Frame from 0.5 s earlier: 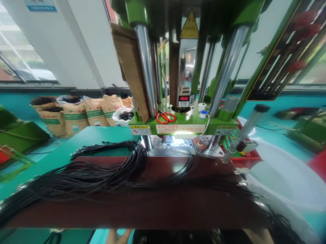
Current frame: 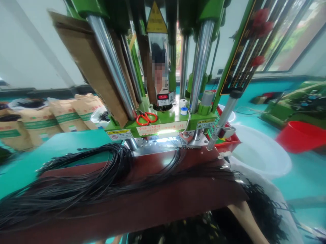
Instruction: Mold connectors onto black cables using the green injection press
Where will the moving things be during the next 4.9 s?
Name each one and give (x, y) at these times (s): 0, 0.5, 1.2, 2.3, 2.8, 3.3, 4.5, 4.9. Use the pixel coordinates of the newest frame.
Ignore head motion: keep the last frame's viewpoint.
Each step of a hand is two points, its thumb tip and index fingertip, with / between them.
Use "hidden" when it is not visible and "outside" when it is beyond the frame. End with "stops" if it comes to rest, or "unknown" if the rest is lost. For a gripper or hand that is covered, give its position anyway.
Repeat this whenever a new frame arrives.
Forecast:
bunch of black cables with metal plugs: (199, 175) (199, 175) (199, 175) (200, 172) (172, 177) (159, 180) (145, 186) (144, 184)
right hand: (223, 195)/(224, 184) (223, 196)/(224, 189) (257, 167)/(256, 162) (234, 178)/(229, 175) (206, 170)/(201, 171) (176, 173)/(173, 174) (108, 200)/(110, 203) (108, 195)/(109, 199)

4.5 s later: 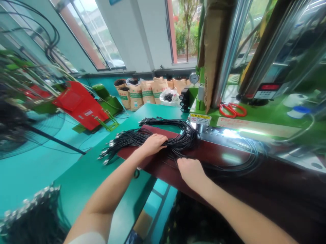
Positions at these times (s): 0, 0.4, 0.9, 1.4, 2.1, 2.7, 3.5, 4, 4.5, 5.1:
bunch of black cables with metal plugs: (206, 171) (206, 169) (231, 179) (264, 192) (324, 208) (314, 192) outside outside outside outside

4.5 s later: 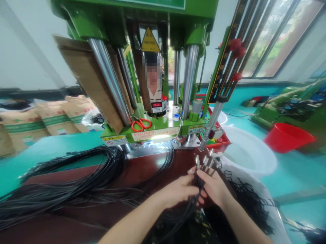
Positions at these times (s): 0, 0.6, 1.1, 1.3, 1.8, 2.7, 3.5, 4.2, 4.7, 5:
bunch of black cables with metal plugs: (197, 190) (184, 165) (184, 164) (186, 165) (198, 176) (194, 179) (183, 178) (187, 187) (191, 195) (190, 192)
slotted metal fixture bar: hidden hidden hidden hidden hidden (187, 147) (186, 147) (193, 162) (200, 159) (198, 161)
left hand: (202, 193)/(204, 191) (194, 154)/(193, 159) (195, 155)/(194, 159) (195, 154)/(194, 161) (204, 166)/(204, 175) (198, 165)/(200, 169) (187, 156)/(187, 162) (195, 164)/(193, 170) (205, 177)/(201, 183) (197, 169)/(196, 175)
right hand: (198, 169)/(193, 167) (220, 157)/(225, 149) (204, 160)/(205, 166) (210, 161)/(214, 169) (205, 147)/(197, 143) (192, 160)/(184, 153) (189, 149)/(184, 146) (203, 173)/(199, 172) (208, 171)/(203, 165) (205, 172)/(202, 165)

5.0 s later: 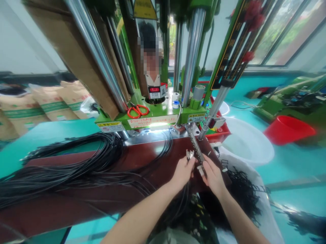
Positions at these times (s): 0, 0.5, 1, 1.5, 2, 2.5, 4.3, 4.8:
bunch of black cables with metal plugs: (187, 178) (185, 180) (184, 176) (180, 177) (176, 175) (176, 176) (174, 171) (175, 173)
slotted metal fixture bar: (197, 149) (197, 149) (194, 148) (194, 151) (194, 150) (192, 152) stops
left hand: (195, 157)/(194, 162) (198, 161)/(195, 167) (191, 154)/(191, 161) (193, 156)/(190, 161) (180, 148)/(181, 153) (186, 151)/(185, 160) (174, 143)/(175, 150) (177, 143)/(173, 155)
right hand: (203, 160)/(200, 153) (205, 160)/(202, 152) (202, 160)/(200, 153) (201, 160)/(197, 154) (200, 160)/(197, 154) (200, 161)/(195, 155) stops

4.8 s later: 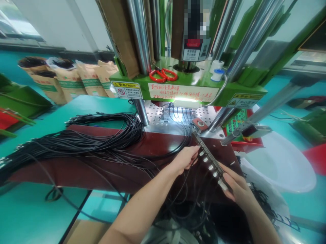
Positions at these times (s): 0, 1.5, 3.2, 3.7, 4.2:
bunch of black cables with metal plugs: (184, 141) (185, 137) (187, 134) (182, 126) (194, 139)
bunch of black cables with metal plugs: (191, 175) (181, 154) stops
left hand: (201, 145)/(193, 155) (187, 124)/(189, 125) (190, 127)/(190, 121) (189, 120)/(188, 114) (194, 124)/(201, 126)
right hand: (222, 172)/(215, 162) (199, 127)/(197, 123) unknown

